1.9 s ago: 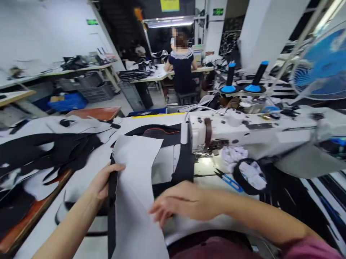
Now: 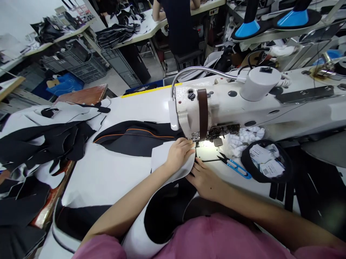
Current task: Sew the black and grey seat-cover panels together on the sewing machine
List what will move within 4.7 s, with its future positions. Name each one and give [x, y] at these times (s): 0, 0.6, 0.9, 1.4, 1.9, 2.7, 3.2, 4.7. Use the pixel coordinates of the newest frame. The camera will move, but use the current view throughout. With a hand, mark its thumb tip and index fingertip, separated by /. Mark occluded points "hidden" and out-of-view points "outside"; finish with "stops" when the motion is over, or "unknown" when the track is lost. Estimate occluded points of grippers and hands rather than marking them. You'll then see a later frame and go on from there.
black seat cover with orange piping: [146, 140] [149, 141] [147, 142] [145, 141] [141, 137] [141, 133] [136, 130] [130, 133]
wide black panel with grey backing: [154, 191] [157, 190] [160, 188] [162, 184] [165, 169] [172, 154] [174, 150] [172, 147]
left hand: [195, 150]/[196, 145] [198, 147]/[197, 145] [203, 155]/[199, 149] [193, 159]/[197, 151] [193, 158]/[199, 151] [192, 160]/[199, 156] [202, 153]/[198, 150] [192, 153]/[200, 146]
right hand: [193, 181]/[184, 174] [196, 179]/[187, 171] [196, 181]/[188, 175] [195, 180]/[188, 172] [194, 182]/[189, 173] [194, 181]/[189, 174] [243, 174]/[229, 165] [202, 158]/[200, 157]

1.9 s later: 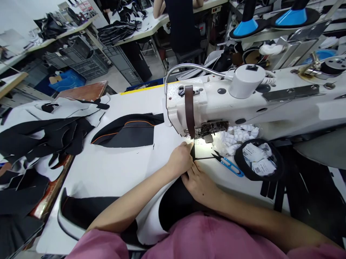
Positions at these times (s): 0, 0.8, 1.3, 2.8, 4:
black seat cover with orange piping: [135, 133] [135, 129] [131, 126] [126, 128] [132, 125]
wide black panel with grey backing: [159, 165] [167, 151] [168, 148] [168, 145] [162, 145]
left hand: [187, 155]/[193, 149] [186, 157]/[193, 153] [195, 151]/[192, 148] [186, 150]/[194, 144] [186, 144]/[192, 141]
right hand: [187, 179]/[182, 170] [187, 178]/[183, 171] [233, 171]/[220, 163] [195, 155]/[194, 154] [228, 178]/[222, 172]

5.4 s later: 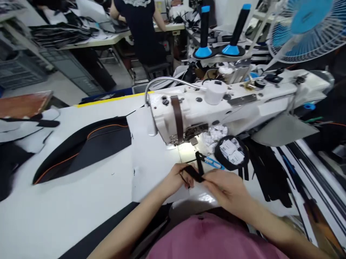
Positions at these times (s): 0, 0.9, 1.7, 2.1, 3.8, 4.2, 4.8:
black seat cover with orange piping: [97, 144] [97, 144] [97, 144] [98, 146] hidden [98, 151] [96, 150]
wide black panel with grey backing: [151, 155] [151, 155] [151, 155] [149, 154] hidden [139, 121] [137, 118]
short black strap: [195, 172] [186, 162] [180, 159] [175, 152] hidden hidden hidden
left hand: [195, 164]/[199, 175] [186, 166]/[187, 175] [182, 161]/[183, 167] [172, 152]/[175, 151] unknown
right hand: [208, 184]/[202, 186] [185, 164]/[184, 158] [182, 156]/[182, 159] [184, 160]/[179, 160] unknown

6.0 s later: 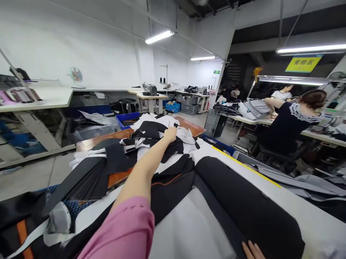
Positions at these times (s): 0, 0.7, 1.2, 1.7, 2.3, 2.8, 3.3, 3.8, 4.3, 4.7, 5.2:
black seat cover with orange piping: hidden hidden [193, 185] [200, 197] [202, 214] [205, 218] [204, 219] [202, 220] [206, 223] [207, 227] [211, 232]
wide black panel with grey backing: hidden hidden [263, 203] [242, 226] stops
notched black and grey panel: [184, 135] [187, 134] [199, 121] [241, 201] [239, 212] [241, 215] [240, 213] [239, 213] [244, 212] [244, 213] [247, 230]
left hand: [175, 135]/[178, 130] [195, 140]/[190, 140] [228, 131]/[228, 129] outside outside outside outside outside outside outside outside

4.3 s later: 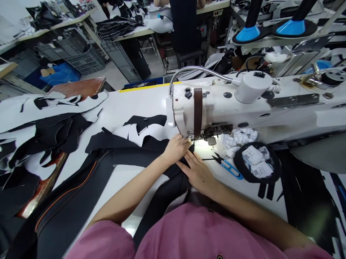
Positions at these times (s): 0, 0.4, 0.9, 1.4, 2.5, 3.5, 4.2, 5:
black seat cover with orange piping: [103, 167] [101, 169] [104, 169] [108, 167] [104, 169] [94, 179] [101, 174] [103, 169]
notched black and grey panel: [147, 129] [146, 130] [151, 138] [155, 138] stops
small white label: hidden hidden hidden [221, 138] [215, 154] [192, 169] [195, 143] [194, 146]
left hand: [191, 144]/[189, 146] [184, 146]/[184, 145] [195, 156]/[191, 156] [217, 145]/[221, 141] [222, 152]/[221, 154] [189, 168]/[188, 169] [190, 144]/[192, 144] [189, 143]/[191, 141]
right hand: [188, 169]/[177, 161] [189, 170]/[185, 165] [191, 174]/[186, 167] [192, 174]/[187, 170] [194, 178]/[188, 176] [193, 172]/[195, 176] [199, 143]/[197, 141] [195, 152]/[193, 151]

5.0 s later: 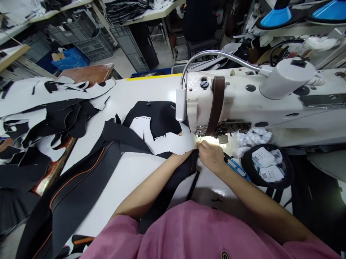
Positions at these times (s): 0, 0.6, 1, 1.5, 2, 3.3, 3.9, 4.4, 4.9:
black seat cover with orange piping: [108, 157] [106, 161] [111, 158] [115, 160] [115, 164] [118, 160] [126, 156] [126, 146] [131, 146]
notched black and grey panel: [159, 128] [158, 129] [157, 127] [156, 123] [154, 121] [153, 118] [154, 117] [154, 112] [152, 115]
left hand: [195, 138]/[197, 137] [187, 148]/[193, 144] [190, 152]/[197, 142] [188, 147]/[191, 146] [191, 151]/[197, 144] [195, 146]/[196, 144] [194, 145]/[192, 147] [191, 144]/[192, 146] [193, 148]/[195, 148]
right hand: [200, 148]/[198, 147] [201, 161]/[193, 156] [204, 168]/[196, 170] [209, 160]/[201, 163] [202, 152]/[201, 157] [202, 156]/[197, 154] [202, 156]/[197, 152] [163, 175]/[169, 162] unknown

